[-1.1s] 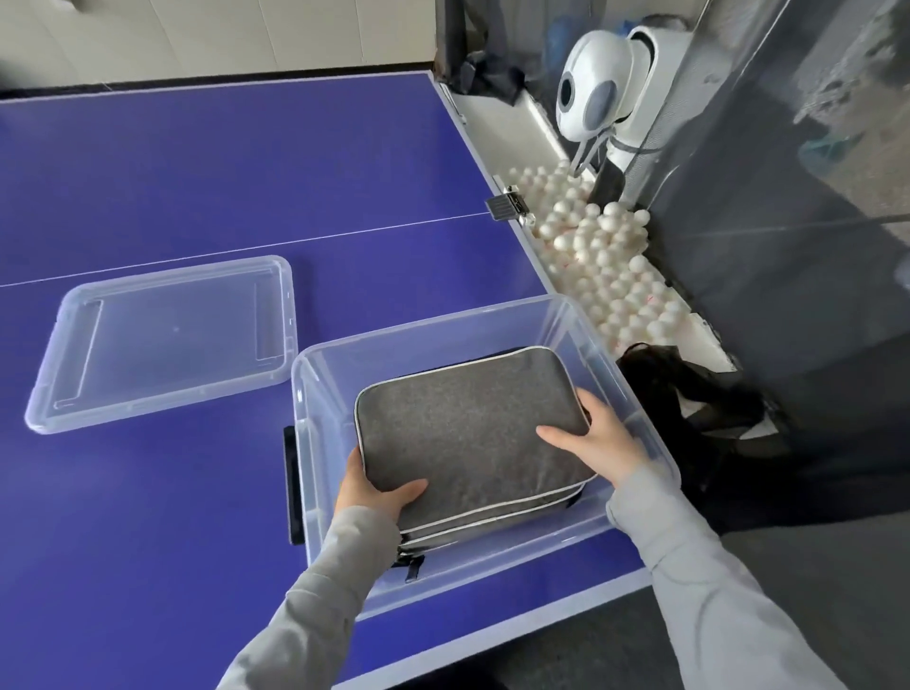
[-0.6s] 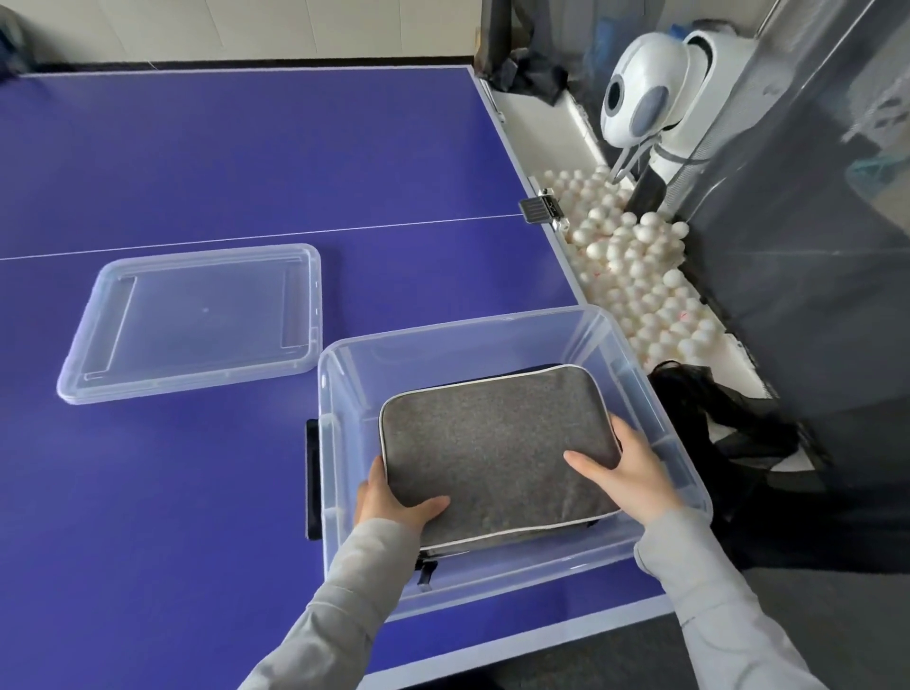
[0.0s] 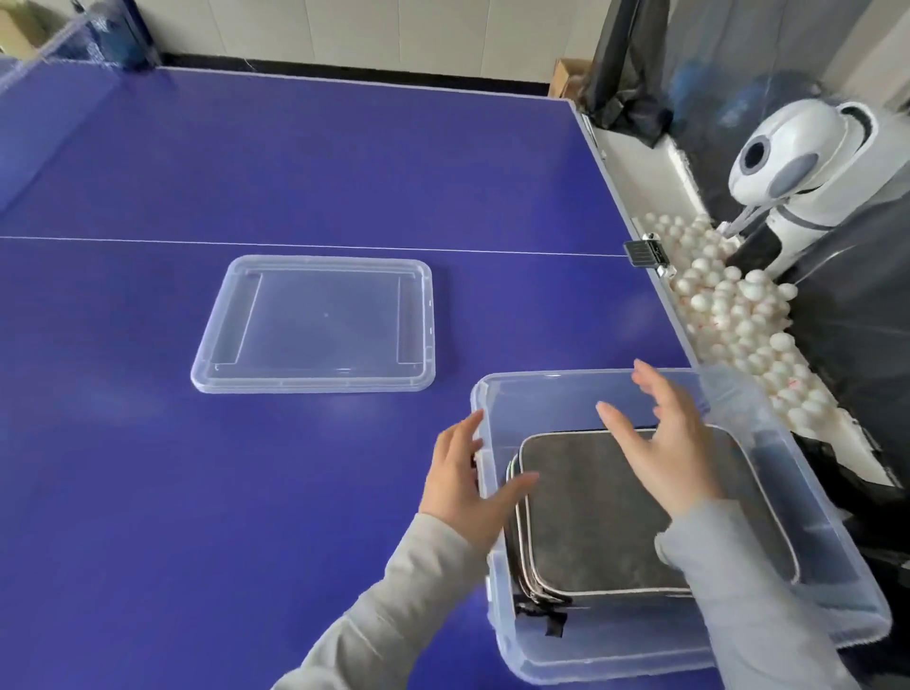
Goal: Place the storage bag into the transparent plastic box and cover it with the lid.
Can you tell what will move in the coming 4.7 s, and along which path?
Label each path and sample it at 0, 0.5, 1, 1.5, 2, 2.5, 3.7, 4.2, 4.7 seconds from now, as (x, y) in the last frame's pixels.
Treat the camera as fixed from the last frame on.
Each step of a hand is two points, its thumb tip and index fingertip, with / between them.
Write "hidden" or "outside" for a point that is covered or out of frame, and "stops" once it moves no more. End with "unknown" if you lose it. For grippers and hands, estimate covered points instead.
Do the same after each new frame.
transparent plastic box lid: (321, 323) (321, 323) (322, 322) (326, 290) (571, 364) (683, 510) (666, 507) (670, 514) (670, 514)
left hand: (537, 477)/(482, 408) (223, 357)/(173, 342) (242, 357)/(204, 350) (235, 334)/(191, 333) (473, 442)/(393, 415) (577, 600)/(487, 552) (534, 549)/(492, 538) (538, 546)/(486, 512) (563, 486)/(488, 431)
right hand: (598, 406)/(631, 364) (397, 330)/(424, 313) (408, 358)/(437, 357) (432, 309)/(457, 302) (728, 410)/(761, 388) (844, 571)/(870, 534) (781, 506)/(824, 479) (788, 506)/(828, 478) (776, 471)/(804, 426)

